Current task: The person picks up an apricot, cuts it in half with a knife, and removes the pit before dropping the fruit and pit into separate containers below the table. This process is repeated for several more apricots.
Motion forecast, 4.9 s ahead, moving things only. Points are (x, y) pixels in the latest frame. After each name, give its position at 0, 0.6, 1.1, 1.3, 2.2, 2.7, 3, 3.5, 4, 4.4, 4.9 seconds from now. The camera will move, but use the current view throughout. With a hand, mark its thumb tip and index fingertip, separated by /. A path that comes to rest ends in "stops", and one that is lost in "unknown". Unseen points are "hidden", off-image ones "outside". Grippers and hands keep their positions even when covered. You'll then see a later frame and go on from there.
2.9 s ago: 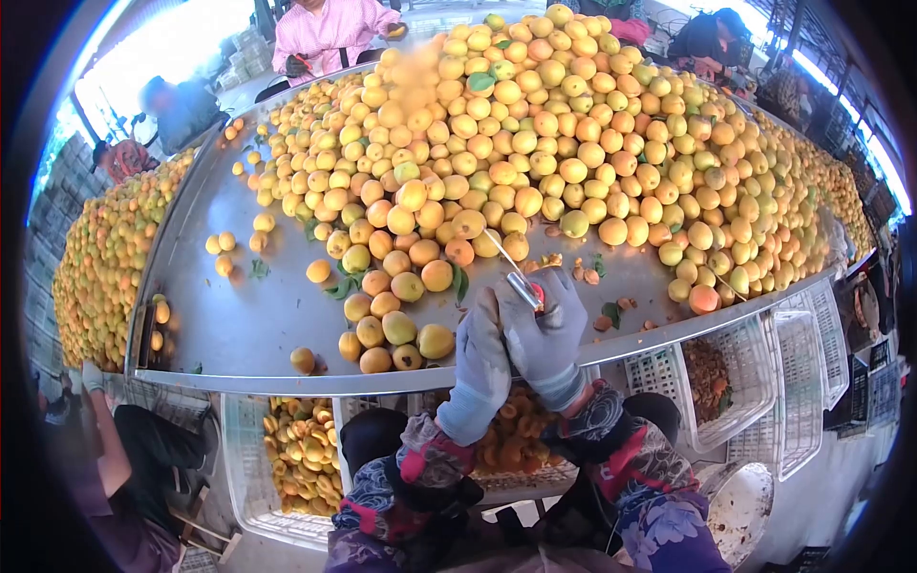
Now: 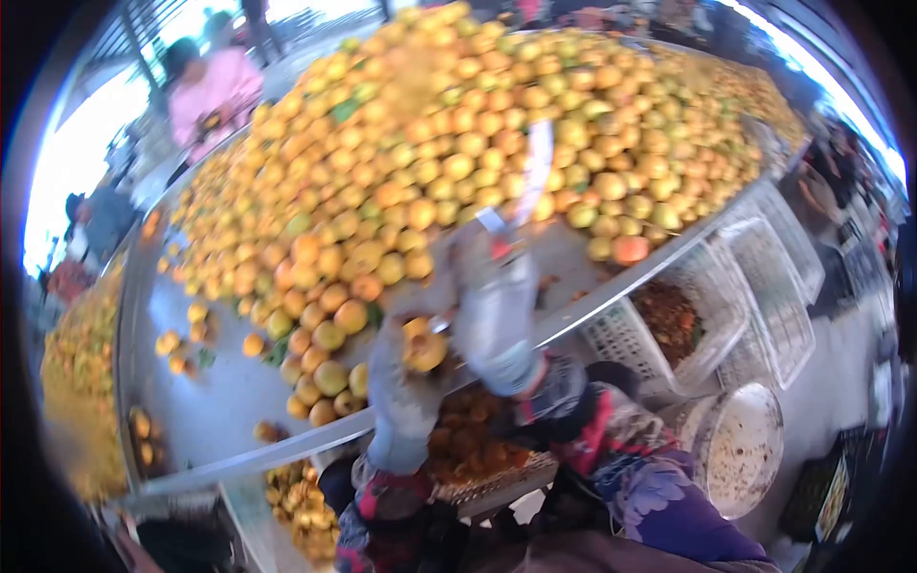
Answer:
red-handled curved knife: (507, 229) (478, 236) (501, 230) (504, 237) (466, 243) (420, 308) (457, 250) (403, 312) (449, 270) (445, 274) (463, 254)
cut orange apricot half: (421, 345) (415, 354) (427, 343) (427, 343) hidden hidden (402, 328) (394, 331) (384, 333) (374, 340) hidden
left hand: (435, 341)/(418, 321) (388, 335)/(415, 315) (406, 332)/(421, 328) (406, 334)/(418, 327) (449, 357)/(411, 319) (390, 330)/(412, 311) (355, 313)/(400, 301) (388, 316)/(418, 303) (348, 322)/(393, 311) (334, 329)/(368, 327) (374, 376)/(349, 346)
right hand: (471, 228)/(461, 255) (444, 248)/(444, 248) (482, 227)/(465, 255) (486, 227)/(466, 256) (445, 247)/(440, 268) (395, 324)/(410, 315) (444, 268)/(438, 279) (411, 340)/(408, 308) (433, 292)/(442, 284) (431, 294)/(432, 291) (453, 276)/(451, 273)

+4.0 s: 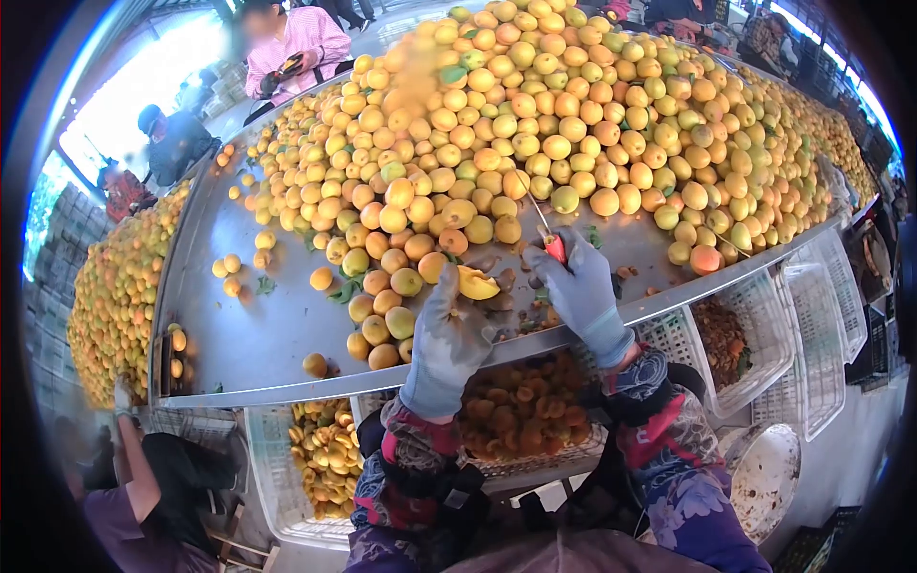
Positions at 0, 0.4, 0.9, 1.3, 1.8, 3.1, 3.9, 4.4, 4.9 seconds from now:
red-handled curved knife: (549, 236) (546, 238) (566, 222) (549, 235) (501, 266) (500, 279) (514, 256) (496, 297) (489, 308)
yellow apricot: (436, 331) (435, 331) (434, 332) (439, 313) (444, 272) (454, 290) (468, 275) (447, 279) (452, 283)
left hand: (444, 264)/(489, 263) (427, 269)/(461, 274) (452, 325)/(435, 289) (446, 318)/(434, 285) (413, 271)/(441, 255) (458, 285)/(470, 266) (452, 275)/(476, 246) (444, 289)/(460, 244) (453, 297)/(465, 251)
right hand: (530, 253)/(538, 249) (530, 253)/(529, 253) (554, 241)/(550, 239) (546, 246)/(529, 253) (510, 283)/(489, 293) (492, 314)/(503, 280) (516, 293)/(504, 309) (491, 331)/(500, 306) (484, 335)/(498, 312)

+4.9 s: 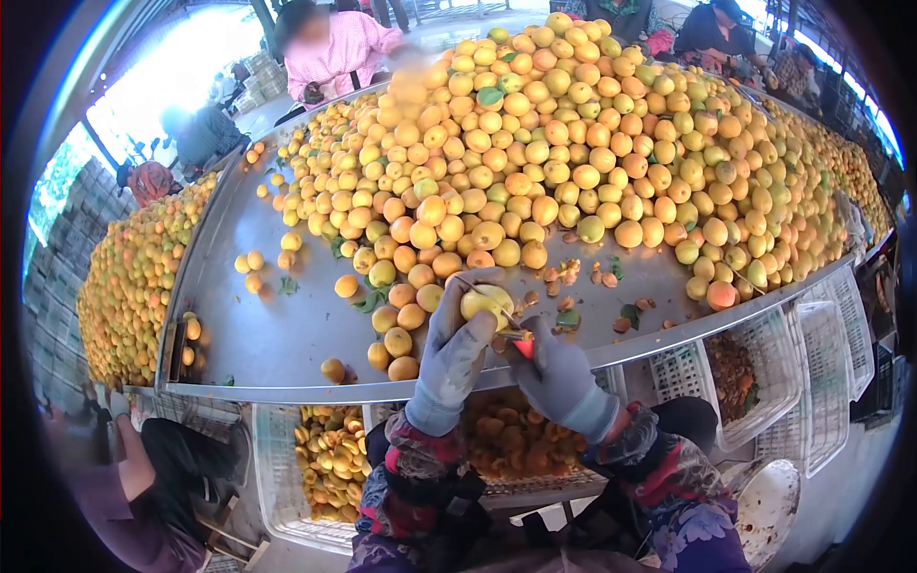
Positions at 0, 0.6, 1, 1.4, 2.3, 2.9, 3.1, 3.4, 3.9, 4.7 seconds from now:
red-handled curved knife: (514, 331) (507, 323) (503, 324) (502, 320) (505, 328) (507, 321) (504, 326) (503, 325) (500, 330) (560, 284)
yellow apricot: (487, 305) (486, 295) (476, 294) (470, 288) (484, 297) (477, 289) (473, 294) (474, 291) (477, 294) (527, 322)
left hand: (486, 318)/(498, 275) (473, 297)/(487, 270) (477, 296)/(481, 272) (471, 295)/(461, 262) (465, 285)/(476, 267) (452, 283)/(476, 268) (453, 288)/(471, 275) (464, 285)/(472, 270) (473, 292)/(482, 271) (526, 317)/(523, 280)
right hand: (507, 356)/(522, 335) (499, 351)/(517, 327) (499, 351)/(519, 325) (498, 352)/(515, 329) (504, 352)/(522, 334) (511, 349)/(527, 328) (508, 350)/(523, 328) (504, 352)/(520, 331) (496, 371)/(491, 359) (537, 295)/(537, 286)

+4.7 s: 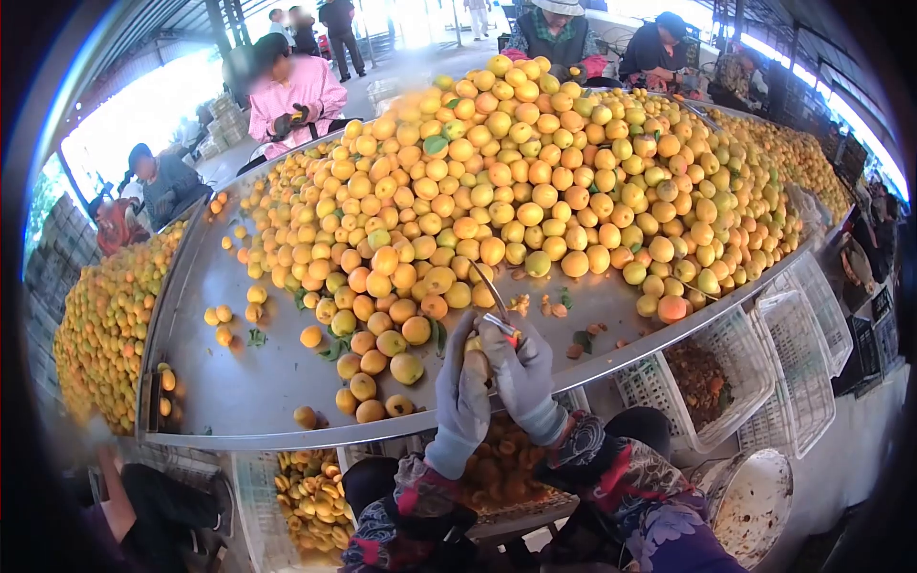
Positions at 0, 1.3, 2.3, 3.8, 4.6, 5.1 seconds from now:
red-handled curved knife: (503, 321) (472, 366) (466, 391) (462, 345) (506, 272) (503, 293)
yellow apricot: (476, 358) hidden hidden hidden (457, 358) (455, 362)
left hand: (473, 354)/(470, 320) (453, 347)/(488, 347) (459, 362)/(482, 358) (443, 358)/(452, 341) (426, 339)/(465, 337) (474, 355)/(469, 333)
right hand: (483, 333)/(483, 325) (463, 357)/(466, 350) (456, 376)/(461, 368) (440, 349)/(444, 349) (476, 297)/(470, 295) (487, 302)/(478, 315)

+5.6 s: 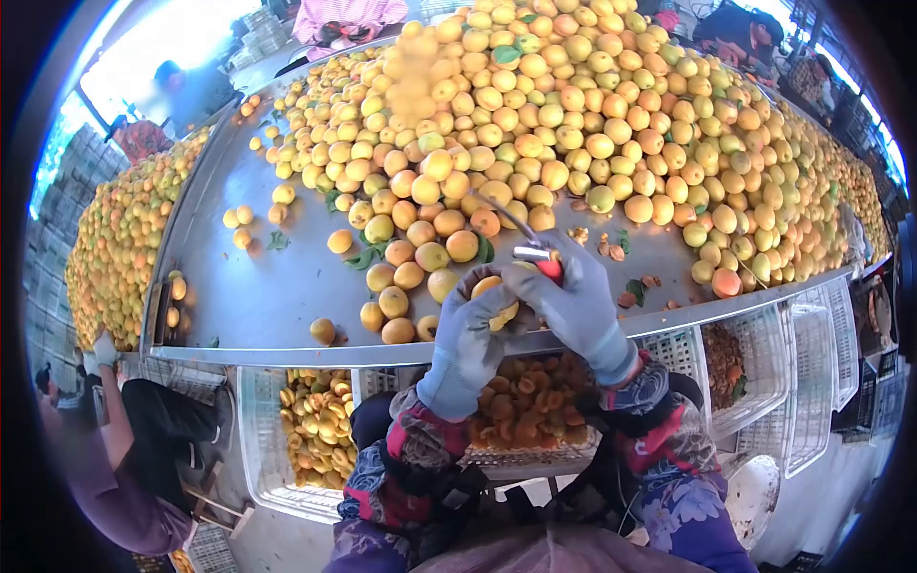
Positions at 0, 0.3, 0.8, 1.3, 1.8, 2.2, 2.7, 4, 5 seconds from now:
red-handled curved knife: (534, 251) (538, 203) (596, 191) (636, 222) (637, 217) (630, 219) (641, 222) (644, 219) (670, 221)
yellow apricot: (494, 302) (484, 298) (490, 301) (535, 294) (538, 285) (555, 286) stops
yellow apricot half: (514, 258) (491, 244) hidden hidden hidden hidden hidden hidden hidden
left hand: (505, 281)/(512, 276) (465, 286)/(492, 272) (502, 318)/(500, 265) (549, 317)/(540, 269) (554, 302)/(538, 261) (566, 310)/(553, 265) (560, 307)/(547, 268) (568, 312)/(552, 263) (580, 310)/(571, 269)
right hand: (537, 249)/(530, 248) (494, 228)/(494, 215) (569, 174)/(528, 182) (606, 207)/(584, 224) (628, 197)/(603, 214) (624, 211)/(607, 227) (619, 208)/(600, 226) (631, 203)/(607, 233) (657, 208)/(630, 234)

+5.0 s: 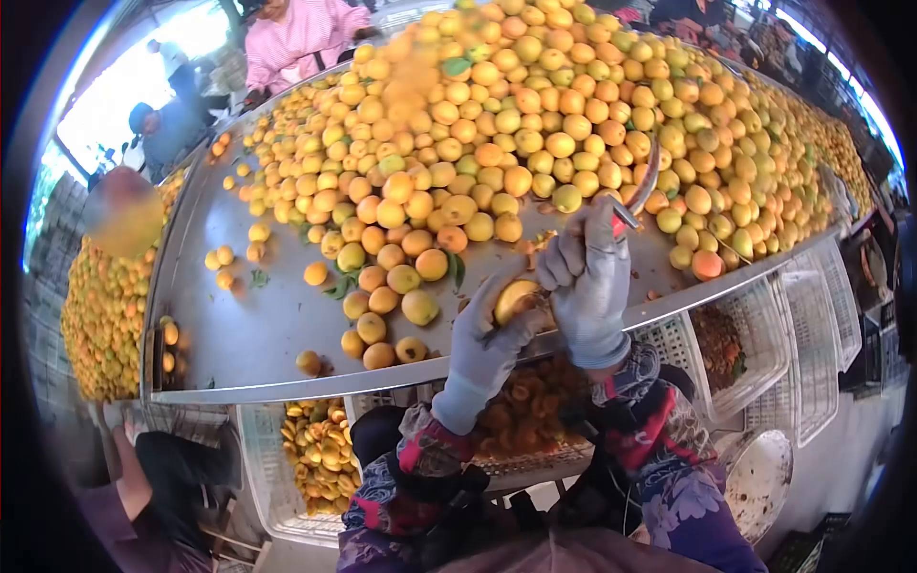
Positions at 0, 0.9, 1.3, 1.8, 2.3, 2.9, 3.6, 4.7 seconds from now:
red-handled curved knife: (626, 213) (570, 284) (583, 248) (611, 227) (595, 243) (586, 217) (645, 228) (622, 249)
yellow apricot: (517, 301) (523, 320) (526, 319) (520, 308) (512, 302) (502, 296) (511, 310) (530, 320)
left hand: (545, 317)/(533, 276) (547, 344)/(539, 281) (545, 347)/(539, 284) (544, 334)/(512, 264) (536, 336)/(521, 293) (530, 322)/(503, 264) (529, 339)/(527, 285) (544, 351)/(537, 296)
right hand: (610, 203)/(585, 233) (537, 290)/(537, 284) (558, 256)/(551, 266) (596, 214)/(571, 245) (571, 241)/(555, 255) (588, 221)/(559, 228) (632, 218)/(589, 241) (569, 264)/(564, 258)

